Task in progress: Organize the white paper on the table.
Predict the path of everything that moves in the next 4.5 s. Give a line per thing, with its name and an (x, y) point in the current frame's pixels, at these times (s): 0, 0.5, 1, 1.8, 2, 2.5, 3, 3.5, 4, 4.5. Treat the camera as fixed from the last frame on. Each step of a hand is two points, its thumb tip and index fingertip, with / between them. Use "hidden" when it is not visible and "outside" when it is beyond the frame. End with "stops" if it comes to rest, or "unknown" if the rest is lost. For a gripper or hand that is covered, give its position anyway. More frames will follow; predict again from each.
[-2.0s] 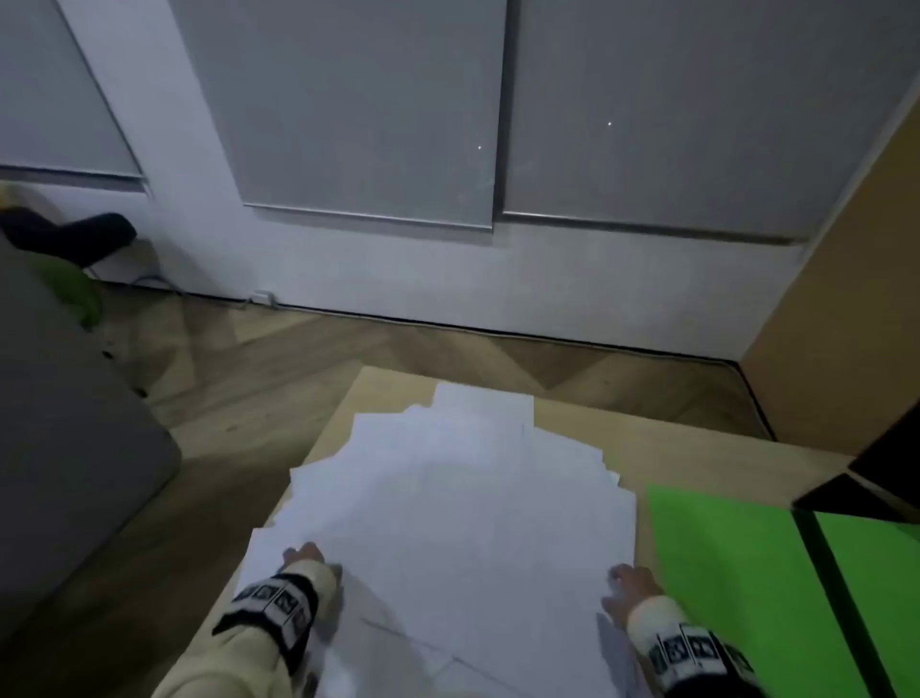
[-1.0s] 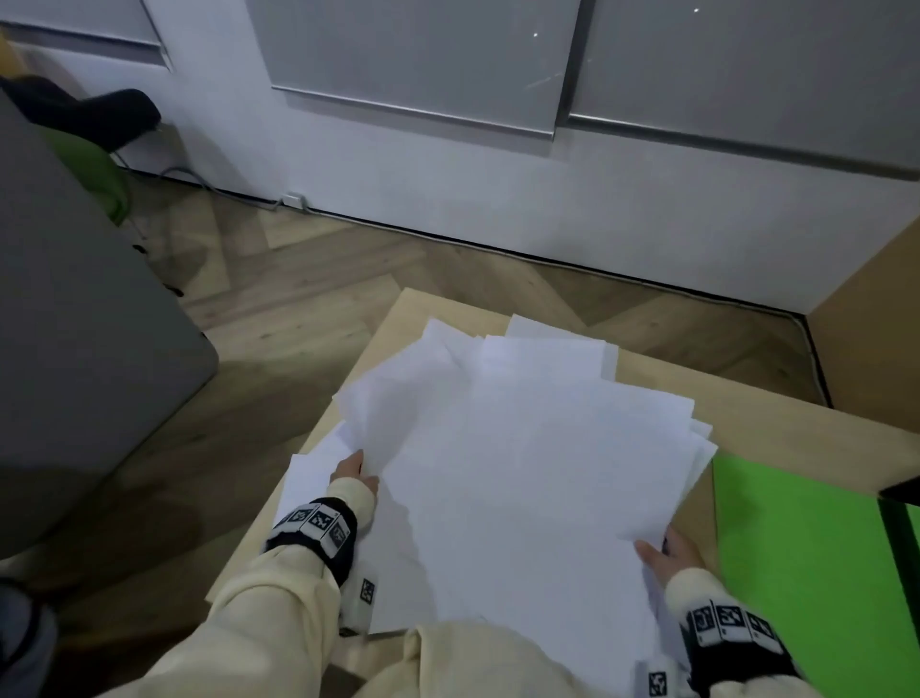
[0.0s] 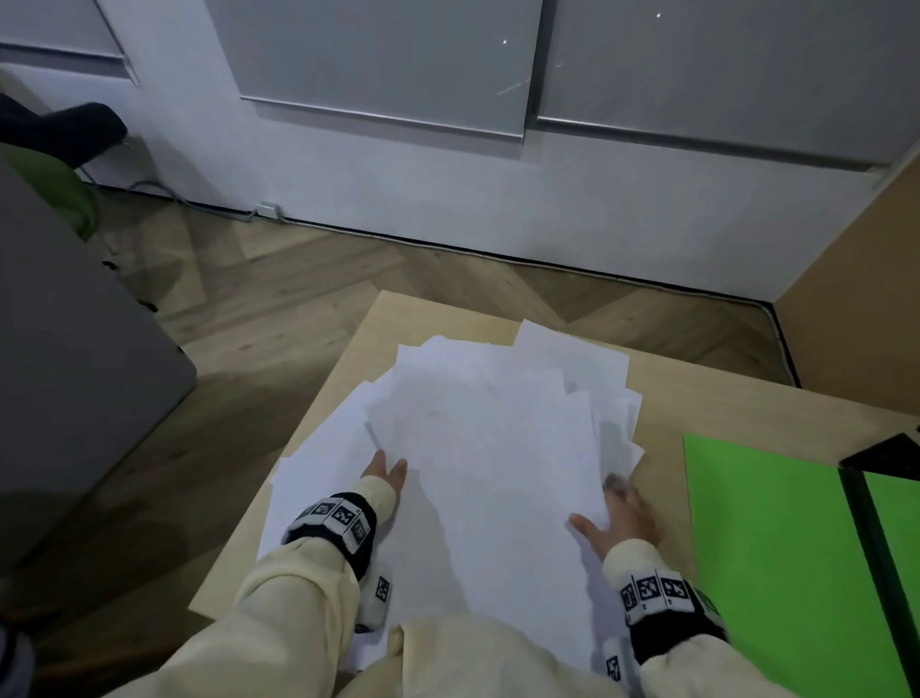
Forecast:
stack of white paper sheets: (492, 486) (524, 469) (523, 488) (510, 487) (513, 493) (522, 490) (513, 485) (505, 490) (501, 478) (500, 485)
left hand: (403, 459)/(380, 452) (412, 468)/(397, 471) (386, 487)/(384, 482) (402, 467)/(382, 463) (427, 464)/(420, 471) (426, 464)/(393, 455) (448, 476)/(428, 465) (421, 469)/(411, 468) (391, 421)/(391, 438) (401, 446)/(392, 451)
right hand: (572, 517)/(596, 490) (604, 511)/(631, 511) (614, 534)/(657, 546) (607, 534)/(653, 534) (586, 542)/(624, 537) (608, 535)/(625, 541) (589, 526)/(606, 514) (606, 468)/(615, 459) (603, 499)/(627, 504) (556, 541)/(588, 533)

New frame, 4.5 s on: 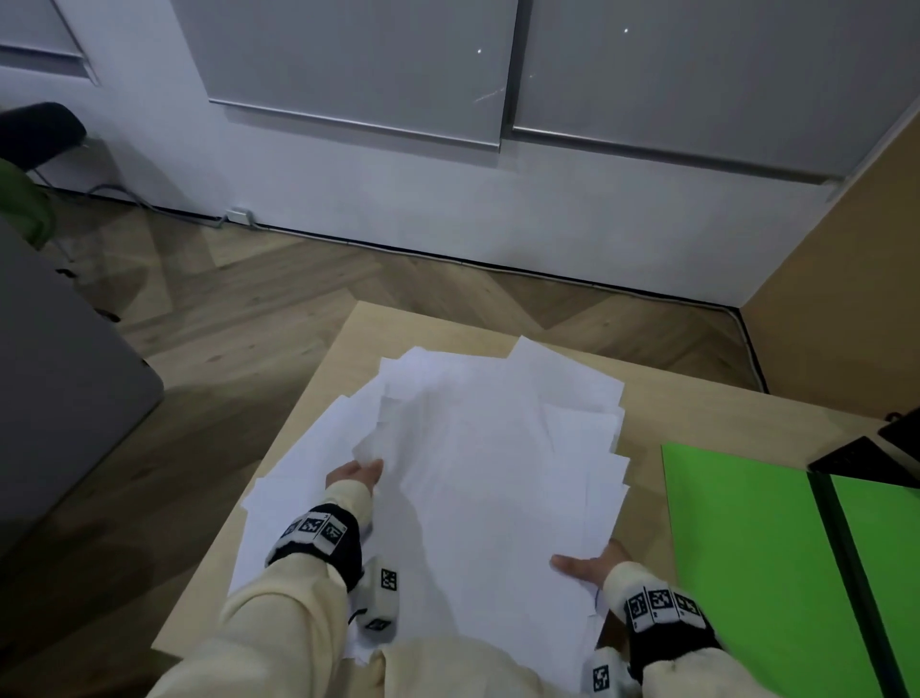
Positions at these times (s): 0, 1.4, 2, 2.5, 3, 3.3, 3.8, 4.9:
stack of white paper sheets: (482, 501) (481, 513) (476, 513) (480, 503) (479, 503) (477, 502) (474, 499) (507, 496)
left hand: (380, 463)/(370, 468) (405, 495)/(378, 498) (407, 466)/(383, 480) (395, 478)/(378, 483) (408, 492)/(384, 492) (410, 503)/(380, 495) (406, 501)/(384, 494) (425, 525)/(404, 475)
right hand: (540, 558)/(571, 546) (582, 511)/(603, 518) (602, 521)/(572, 513) (626, 491)/(618, 493) (630, 519)/(621, 501) (623, 505)/(620, 507) (615, 548)/(614, 540) (618, 521)/(644, 516)

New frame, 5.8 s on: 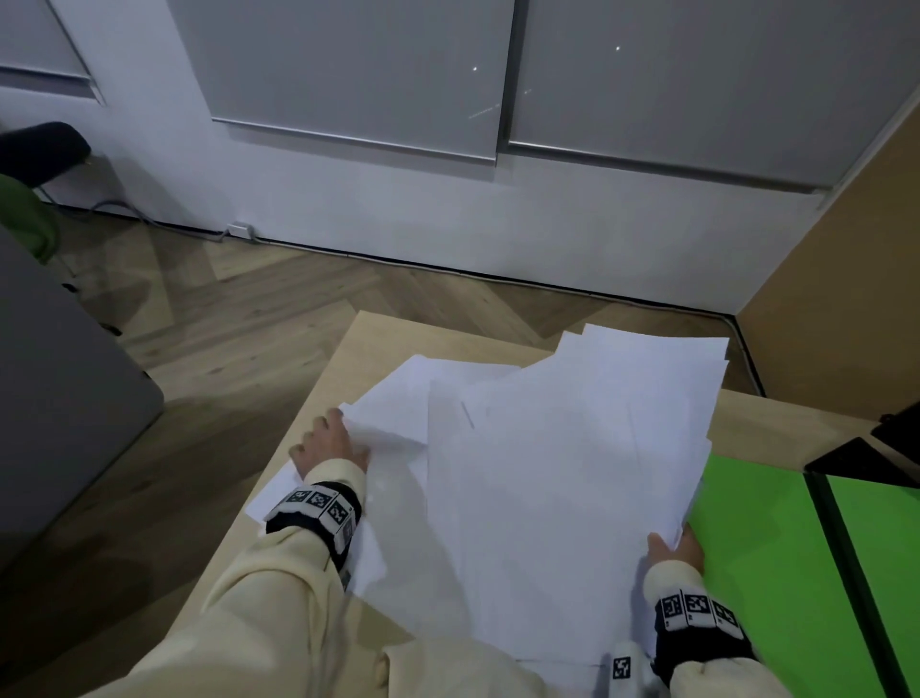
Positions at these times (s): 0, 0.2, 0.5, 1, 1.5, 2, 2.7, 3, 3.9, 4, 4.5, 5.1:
stack of white paper sheets: (535, 507) (532, 508) (518, 504) (492, 494) (477, 489) (486, 496) (542, 485) (535, 495) (507, 501) (507, 501) (499, 494) (503, 478)
left hand: (361, 451)/(332, 422) (369, 472)/(288, 452) (385, 494)/(311, 466) (335, 488)/(296, 478) (370, 481)/(352, 480) (355, 479)/(352, 475) (422, 452)/(412, 453) (436, 484)/(422, 477) (420, 475)/(390, 469) (428, 478)/(396, 467) (415, 493)/(404, 478) (418, 500)/(399, 476)
right hand: (656, 539)/(683, 532) (656, 545)/(679, 535) (634, 539)/(653, 528) (595, 518)/(609, 516) (546, 512)/(590, 502) (572, 538)/(603, 522) (614, 534)/(661, 555) (619, 531)/(651, 547) (565, 508)/(598, 519) (571, 499)/(603, 520) (553, 517)/(596, 517) (551, 520)/(563, 525)

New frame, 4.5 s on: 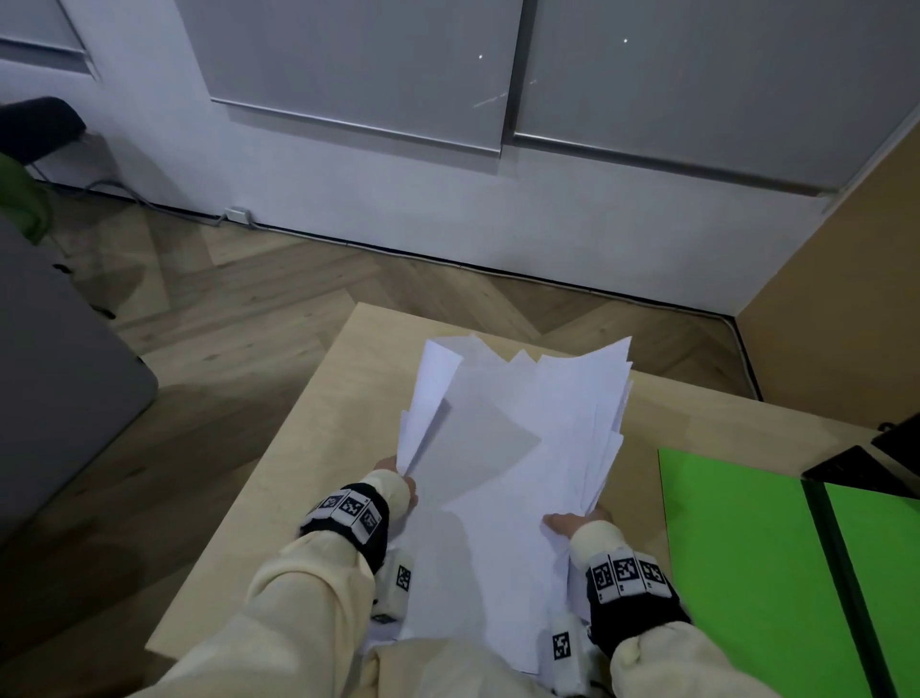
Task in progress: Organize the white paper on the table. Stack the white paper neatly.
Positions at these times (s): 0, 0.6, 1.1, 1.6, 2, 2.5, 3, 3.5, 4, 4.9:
stack of white paper sheets: (496, 494) (501, 478) (482, 502) (545, 357) (566, 328) (574, 326) (551, 346) (561, 353) (563, 345) (533, 364)
left hand: (411, 491)/(400, 475) (415, 499)/(395, 474) (410, 496)/(387, 476) (433, 421)/(404, 397) (451, 396)/(429, 371) (455, 393)/(403, 356) (445, 386)/(414, 337) (474, 397)/(437, 347) (473, 371)/(431, 331) (407, 279)/(404, 300)
right hand: (550, 518)/(593, 519) (548, 523)/(559, 527) (532, 531)/(561, 523) (602, 463)/(624, 462) (606, 422)/(643, 433) (631, 423)/(651, 406) (621, 418)/(643, 418) (616, 431)/(630, 406) (636, 409)/(661, 380) (608, 420)/(619, 404)

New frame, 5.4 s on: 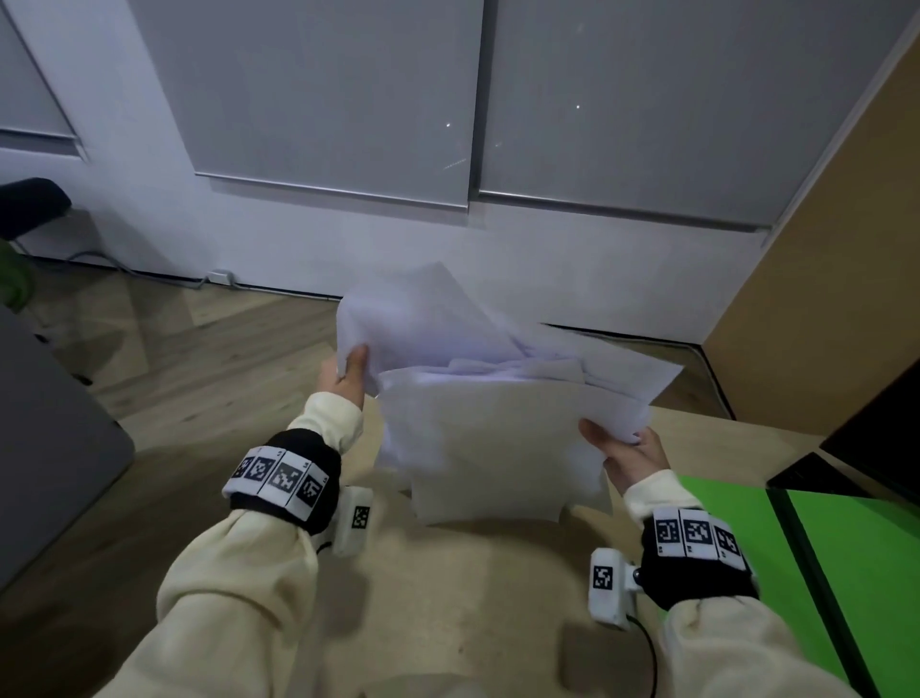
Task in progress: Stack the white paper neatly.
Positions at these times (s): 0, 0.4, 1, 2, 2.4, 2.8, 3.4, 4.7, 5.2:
stack of white paper sheets: (492, 406) (492, 427) (519, 416) (527, 445) (569, 389) (542, 426) (537, 428) (523, 434) (521, 421)
left hand: (362, 344)/(356, 350) (428, 383)/(420, 385) (448, 432)/(437, 385) (487, 418)/(486, 396) (500, 385)/(499, 384) (487, 362)/(477, 379) (475, 352)/(458, 393) (442, 356)/(424, 398) (420, 374)/(430, 363)
right hand: (578, 425)/(578, 410) (563, 423)/(578, 404) (598, 415)/(612, 390) (589, 443)/(610, 424) (590, 386)/(643, 372) (607, 397)/(627, 393) (639, 381)/(642, 394) (576, 451)/(599, 387) (587, 411)/(596, 407)

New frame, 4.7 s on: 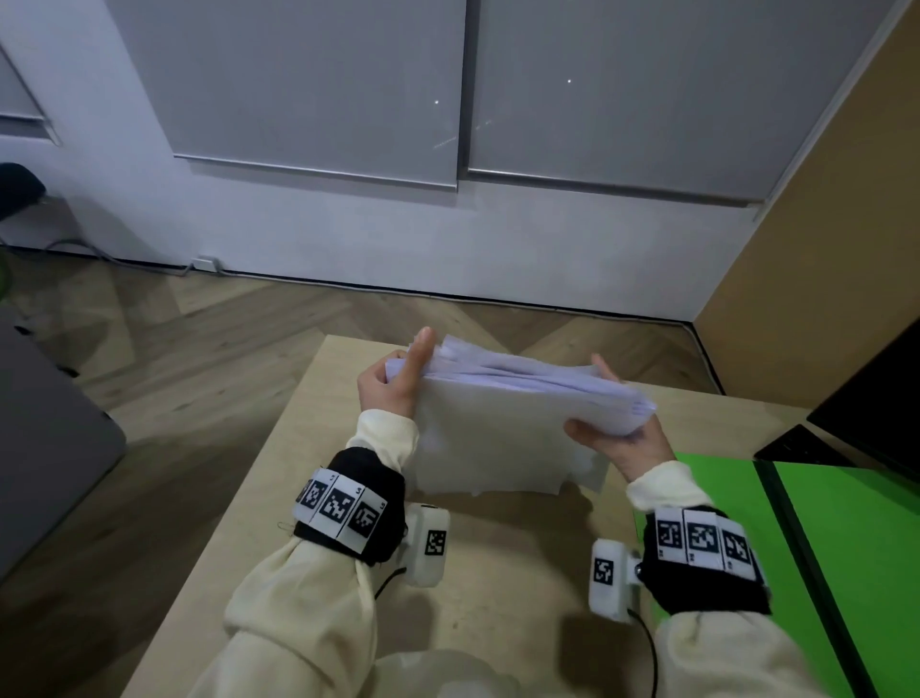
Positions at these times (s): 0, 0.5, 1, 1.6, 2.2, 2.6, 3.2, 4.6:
stack of white paper sheets: (510, 413) (507, 400) (495, 429) (458, 449) (466, 435) (472, 447) (470, 452) (463, 442)
left hand: (426, 337)/(408, 379) (401, 355)/(415, 344) (475, 381)/(451, 305) (336, 378)/(336, 369) (381, 440)/(360, 429) (374, 441)/(365, 425) (368, 409)/(362, 431) (367, 386)/(360, 412)
right hand: (564, 429)/(587, 364) (575, 388)/(585, 385) (530, 385)/(546, 399) (575, 470)/(591, 484) (565, 457)/(569, 446) (571, 429)/(577, 429) (591, 418)/(596, 422) (552, 442)/(564, 440)

